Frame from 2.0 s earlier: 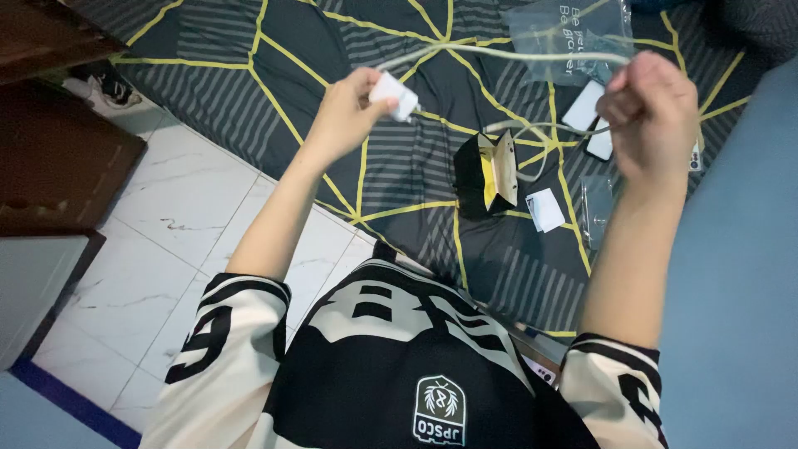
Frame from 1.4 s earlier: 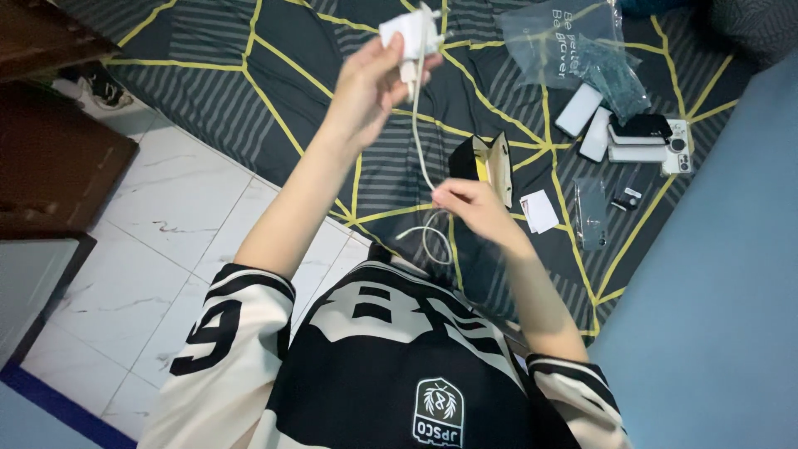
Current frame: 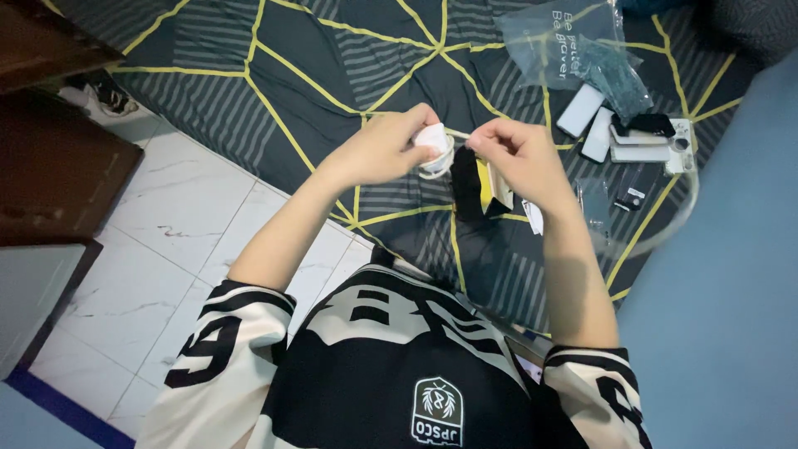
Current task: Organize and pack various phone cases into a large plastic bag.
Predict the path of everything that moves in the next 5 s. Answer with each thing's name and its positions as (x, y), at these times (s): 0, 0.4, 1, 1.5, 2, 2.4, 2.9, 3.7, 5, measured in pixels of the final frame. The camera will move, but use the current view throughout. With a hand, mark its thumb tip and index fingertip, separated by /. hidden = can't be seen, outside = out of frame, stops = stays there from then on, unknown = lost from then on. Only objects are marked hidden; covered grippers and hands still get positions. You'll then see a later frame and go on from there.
white charger with cable: (433, 148) (435, 84) (440, 131) (450, 106) (453, 190) (462, 184) (481, 194) (479, 178) hidden
small black paper bag: (481, 186) (481, 186) (481, 186) (481, 186) (481, 186) (481, 186) (481, 186) (481, 186) (464, 164)
left hand: (435, 154)/(432, 129) (424, 86)/(430, 79) (440, 133)/(434, 113) (437, 101)/(450, 103) (454, 186)/(460, 183) (461, 188)/(455, 172) (471, 191)/(475, 188) (453, 197)/(453, 187) (441, 216)/(430, 198)
right hand: (474, 144)/(474, 147) (430, 177)/(418, 185) (473, 132)/(472, 128) (455, 168)/(445, 162) (475, 187)/(474, 190) (489, 197)/(484, 183) (477, 228)/(473, 223) (463, 177)/(476, 170) (441, 210)/(443, 177)

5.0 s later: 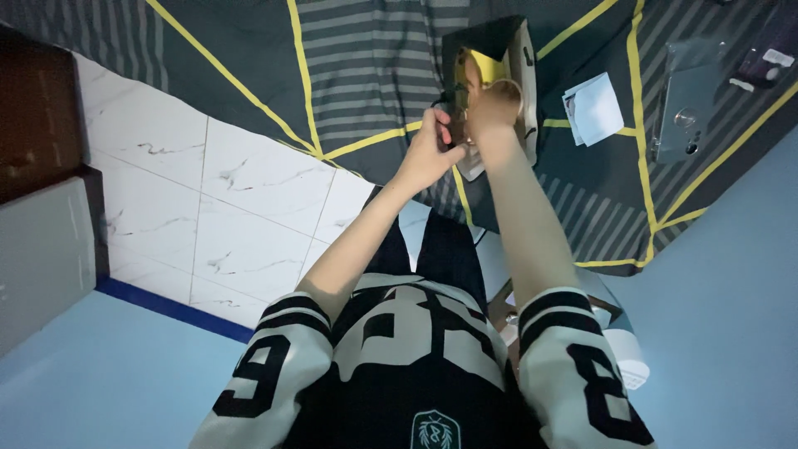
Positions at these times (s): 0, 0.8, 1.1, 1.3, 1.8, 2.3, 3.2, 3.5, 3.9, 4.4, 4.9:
small black paper bag: (491, 90) (481, 90) (481, 90) (481, 90) (481, 90) (481, 90) (506, 101) (508, 112) (515, 128) (507, 127) (493, 128)
stack of white cards: (592, 109) (592, 109) (565, 113) (569, 113) (602, 101) (497, 97) (505, 100) hidden hidden hidden hidden
left hand: (462, 148)/(445, 120) (464, 129)/(443, 100) (560, 203)/(568, 178) (553, 192)/(554, 161) (578, 188)/(576, 161) (424, 89)/(425, 80) (462, 81)/(496, 54) (467, 102)/(479, 86) (466, 137)/(480, 98) (468, 96)/(465, 98) (466, 111)/(451, 88)
right hand: (470, 110)/(472, 56) (549, 70)/(543, 51) (584, 122)/(598, 103) (579, 129)/(606, 94) (608, 107)/(619, 107) (504, 117)/(521, 91) (497, 149)/(561, 111) (506, 164)/(565, 124) (543, 166)/(564, 137) (540, 148)/(569, 124) (497, 172)/(523, 136)

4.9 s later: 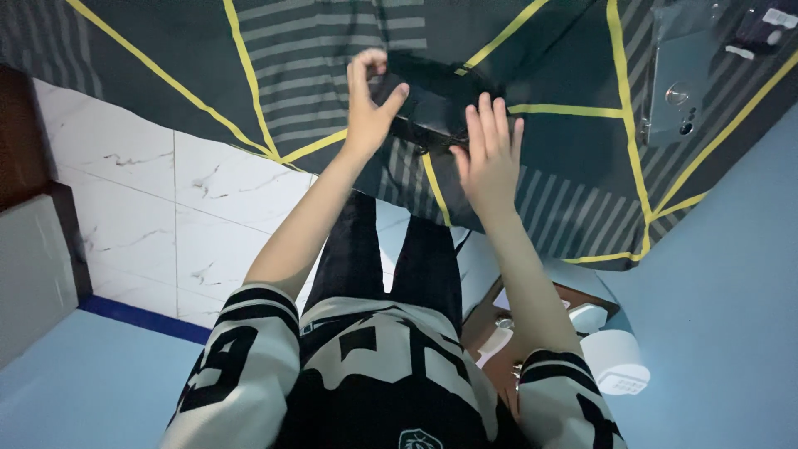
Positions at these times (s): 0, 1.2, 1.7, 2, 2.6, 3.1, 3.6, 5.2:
small black paper bag: (434, 102) (401, 315) (283, 321) (226, 306) (128, 314) (206, 217) (226, 173) hidden
left hand: (405, 86)/(386, 62) (372, 265)/(368, 253) (220, 268)/(206, 264) (158, 263)/(152, 264) (123, 286)/(36, 283) (256, 262)/(282, 238) (247, 216)/(260, 197) unknown
right hand: (447, 151)/(469, 110) (451, 275)/(472, 249) (352, 235)/(318, 159) (272, 213)/(265, 177) (161, 261)/(175, 238) (225, 181)/(252, 166) (216, 140)/(219, 118) (233, 100)/(230, 90)

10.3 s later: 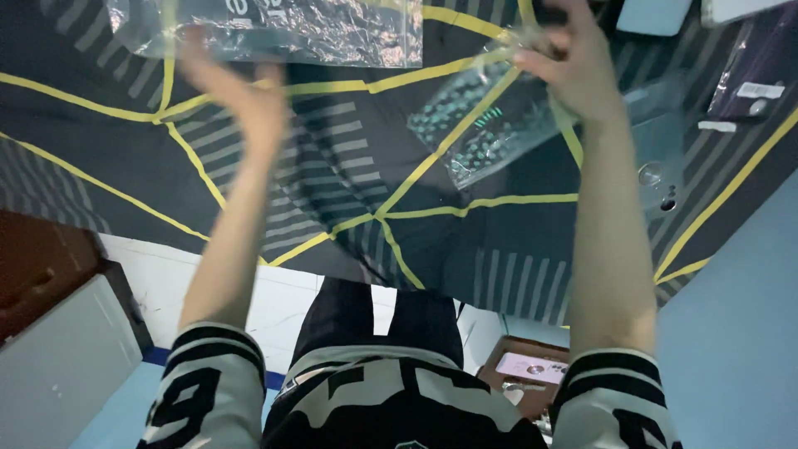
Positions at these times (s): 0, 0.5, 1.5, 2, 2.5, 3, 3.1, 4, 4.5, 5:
small clear zip bag with green dots: (484, 118) (482, 106) (476, 103) (472, 102) (452, 94) (478, 147) (479, 153) (488, 148) stops
large clear plastic bag with white lettering: (268, 27) (300, 17) stops
left hand: (271, 62)/(201, 40) (517, 100)/(535, 64) unknown
right hand: (522, 62)/(546, 8) (574, 102)/(575, 87) (552, 107)/(542, 102) (562, 42)/(559, 49) (497, 155)/(497, 155) (503, 145)/(494, 136) (501, 155)/(494, 144) (486, 162)/(488, 154) (489, 169)/(499, 160) (479, 222)/(492, 211)

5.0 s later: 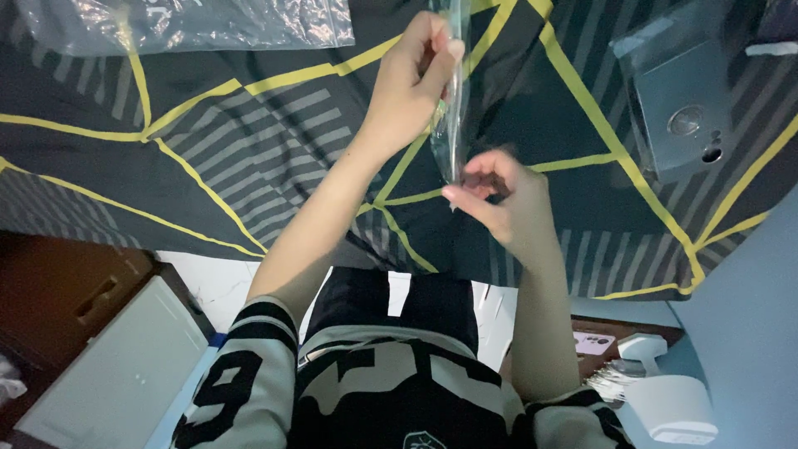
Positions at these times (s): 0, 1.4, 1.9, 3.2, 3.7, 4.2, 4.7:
small clear zip bag with green dots: (450, 106) (427, 62) (446, 74) (402, 64) (393, 9) outside outside
left hand: (457, 50)/(449, 60) (439, 165)/(456, 154) (422, 181)/(444, 172) (432, 84)/(433, 79) (403, 16)/(396, 1) (393, 18)/outside (390, 10)/outside
right hand: (452, 190)/(466, 176) (476, 126)/(470, 142) (555, 14)/(541, 29) (458, 52)/(467, 46) outside unknown

